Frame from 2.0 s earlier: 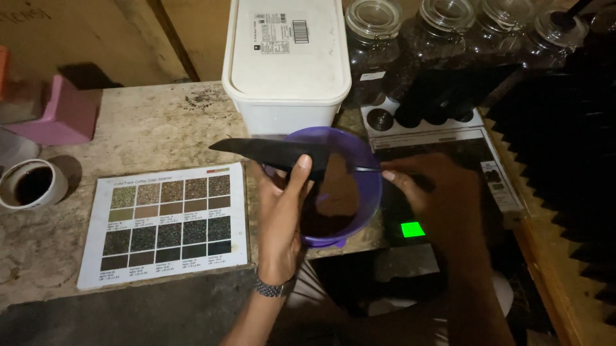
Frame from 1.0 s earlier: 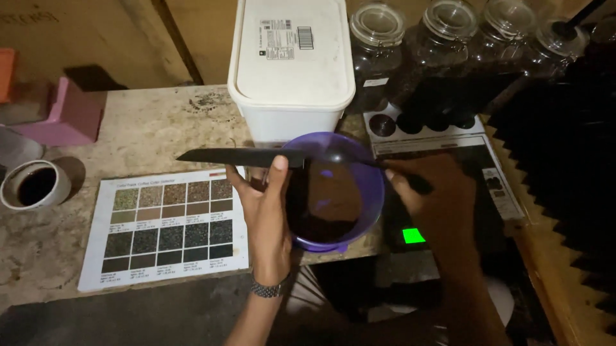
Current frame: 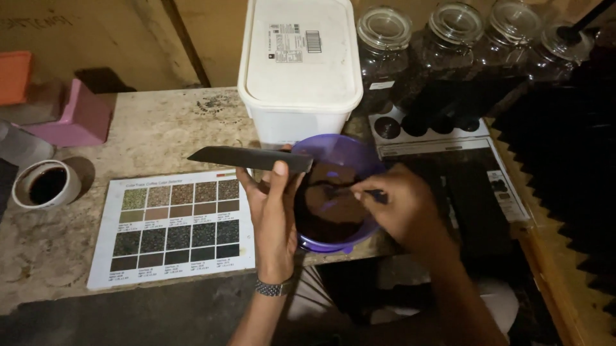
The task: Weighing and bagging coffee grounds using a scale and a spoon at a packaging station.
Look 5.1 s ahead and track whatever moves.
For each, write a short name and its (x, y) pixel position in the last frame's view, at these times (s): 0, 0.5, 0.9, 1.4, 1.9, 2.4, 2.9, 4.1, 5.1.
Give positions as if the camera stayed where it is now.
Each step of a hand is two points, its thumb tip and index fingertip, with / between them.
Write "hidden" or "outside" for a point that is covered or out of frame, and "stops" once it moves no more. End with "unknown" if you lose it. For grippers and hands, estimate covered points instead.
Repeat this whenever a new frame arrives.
black stand-up pouch: (254, 160) (275, 159) (296, 160) (310, 165) (260, 157) (257, 157) (253, 157) (307, 162) (257, 162)
metal spoon: (348, 189) (395, 182) (393, 179) (368, 174) (377, 165) (348, 166) (337, 181) (390, 174) (367, 183)
left hand: (285, 160)/(243, 151) (303, 162)/(258, 152) (327, 157)/(272, 152) (346, 163)/(286, 151) (293, 148)/(244, 153) (281, 154)/(241, 159) (279, 156)/(235, 163) (348, 157)/(274, 156) (290, 162)/(235, 171)
right hand: (357, 198)/(354, 190) (409, 189)/(413, 179) (417, 185)/(420, 175) (375, 179)/(375, 164) (405, 175)/(407, 165) (361, 165)/(358, 167) (352, 182)/(344, 184) (420, 175)/(413, 166) (388, 185)/(380, 184)

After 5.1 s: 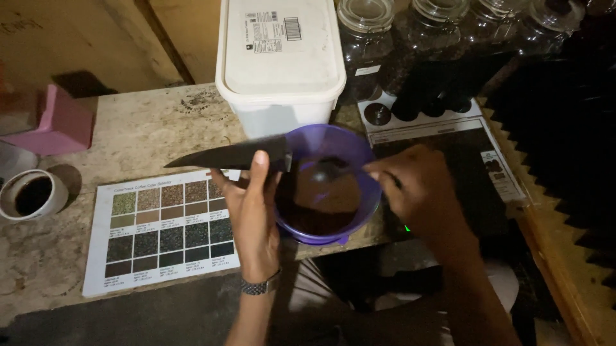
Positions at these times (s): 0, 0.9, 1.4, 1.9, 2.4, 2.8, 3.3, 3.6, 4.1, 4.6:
black stand-up pouch: (236, 157) (233, 158) (265, 157) (281, 161) (262, 170) (329, 180) (338, 159) (330, 160) (426, 128) (429, 151)
metal spoon: (351, 170) (352, 177) (366, 164) (344, 168) (365, 161) (363, 171) (361, 184) stops
left hand: (268, 154)/(215, 167) (263, 156)/(210, 163) (297, 157)/(233, 156) (309, 165)/(262, 167) (262, 182)/(274, 152) (310, 170)/(358, 174) (302, 176)/(240, 155) (337, 189)/(290, 141) (328, 177)/(294, 137) (337, 177)/(309, 140)
right hand: (373, 171)/(366, 171) (370, 174)/(367, 173) (397, 166)/(393, 156) (352, 176)/(352, 164) (400, 178)/(393, 161) (375, 187)/(384, 176) (379, 153)/(385, 145) (369, 151)/(371, 145) (498, 127)/(506, 119) (484, 142)/(484, 137)

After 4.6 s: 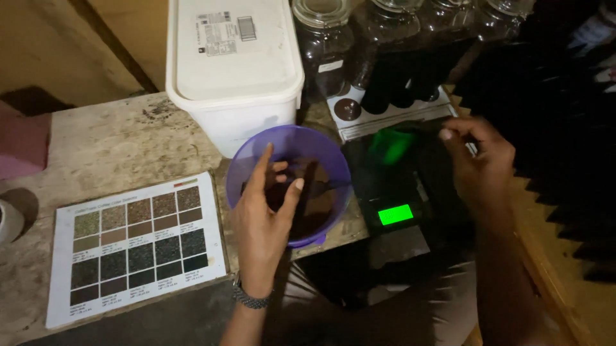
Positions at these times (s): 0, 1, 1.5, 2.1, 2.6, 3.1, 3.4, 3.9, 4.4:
black stand-up pouch: (395, 146) (395, 144) (395, 144) (395, 144) (395, 144) (395, 144) (395, 144) (403, 134) (286, 149)
left hand: (298, 181)/(267, 145) (306, 177)/(263, 143) (312, 181)/(270, 147) (320, 185)/(284, 151) (322, 190)/(294, 161) (331, 219)/(311, 165) (331, 226)/(317, 168) (329, 197)/(329, 172) (221, 149)/(311, 146)
right hand: (446, 133)/(446, 128) (429, 181)/(454, 157) (432, 192)/(453, 178) (436, 193)/(449, 181) (433, 197)/(448, 182) (458, 178)/(460, 173) (446, 150)/(451, 135) (439, 125)/(447, 122) (339, 163)/(341, 158)

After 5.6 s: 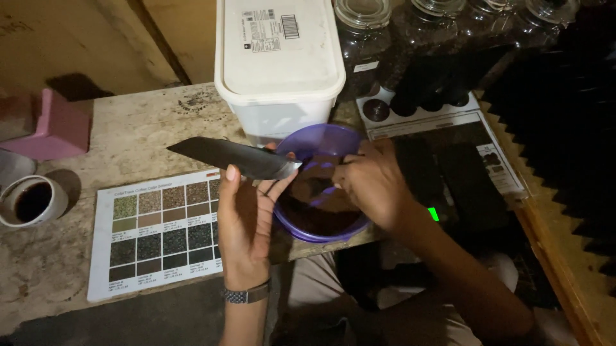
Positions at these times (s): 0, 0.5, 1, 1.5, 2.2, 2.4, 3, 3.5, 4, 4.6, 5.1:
black stand-up pouch: (236, 159) (254, 160) (291, 164) (261, 168) (332, 178) (330, 177) (329, 168) (435, 134) (438, 155) (424, 157) (424, 157)
metal spoon: (329, 190) (368, 173) (363, 169) (359, 160) hidden hidden hidden (366, 193) stops
left hand: (237, 170)/(238, 140) (279, 165)/(239, 140) (319, 168)/(277, 142) (268, 170)/(252, 151) (311, 170)/(339, 163) (306, 168)/(345, 171) (325, 191)/(284, 152) (331, 180)/(263, 149) (348, 176)/(294, 142) (349, 175)/(298, 141) (356, 175)/(304, 140)
right hand: (339, 179)/(352, 184) (385, 176)/(384, 175) (382, 173)/(380, 169) (392, 172)/(392, 161) (377, 193)/(381, 176) (376, 184)/(383, 174) (369, 160)/(372, 157) (506, 134)/(506, 133) (496, 152)/(497, 146) (484, 168)/(492, 157) (459, 189)/(478, 180)

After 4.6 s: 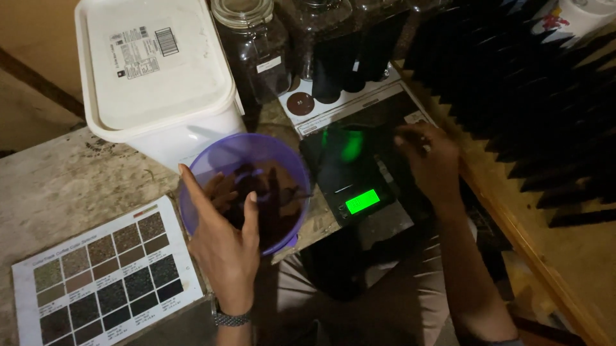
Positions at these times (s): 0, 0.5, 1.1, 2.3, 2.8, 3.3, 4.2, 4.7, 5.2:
black stand-up pouch: (346, 144) (346, 144) (346, 144) (349, 156) (369, 194) (385, 211) (359, 129) (308, 90) (293, 85)
left hand: (248, 191)/(178, 171) (254, 190)/(186, 168) (258, 193)/(201, 167) (323, 182)/(305, 157) (361, 194)/(357, 191) (381, 215)/(375, 216) (332, 125)/(326, 117) (273, 68)/(273, 71) (275, 66)/(271, 68)
right hand: (398, 144)/(401, 132) (386, 167)/(403, 153) (393, 165)/(404, 154) (376, 142)/(382, 133) (396, 181)/(401, 173) (396, 204)/(404, 197) (391, 106)/(398, 92) (323, 60)/(319, 59) (314, 52)/(314, 53)

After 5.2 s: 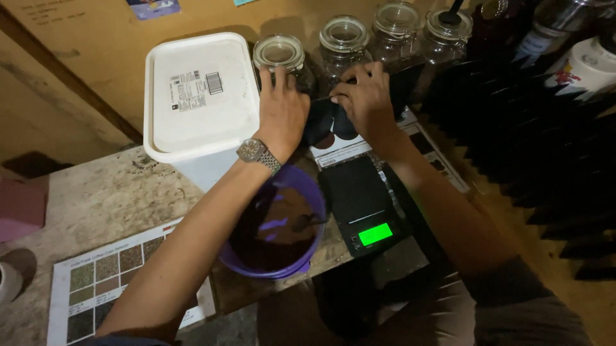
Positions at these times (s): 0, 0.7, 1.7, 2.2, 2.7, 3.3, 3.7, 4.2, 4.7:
flat black pouch: (415, 185) (415, 185) (415, 185) (415, 185) (401, 207) (361, 290) (374, 283) (375, 293) (383, 297)
left hand: (298, 105)/(296, 106) (294, 101)/(289, 97) (246, 227)/(234, 214) (265, 245)/(259, 233) (320, 241)/(304, 209) (346, 265)/(340, 262) (362, 261)/(353, 254) (375, 274)/(365, 269) (384, 284)/(379, 275)
right hand: (333, 95)/(333, 96) (332, 99)/(329, 95) (395, 212)/(426, 186) (405, 216)/(431, 189) (382, 244)/(433, 209) (419, 262)/(395, 250) (395, 261)/(394, 268) (396, 281)/(396, 274) (409, 299)/(406, 292)

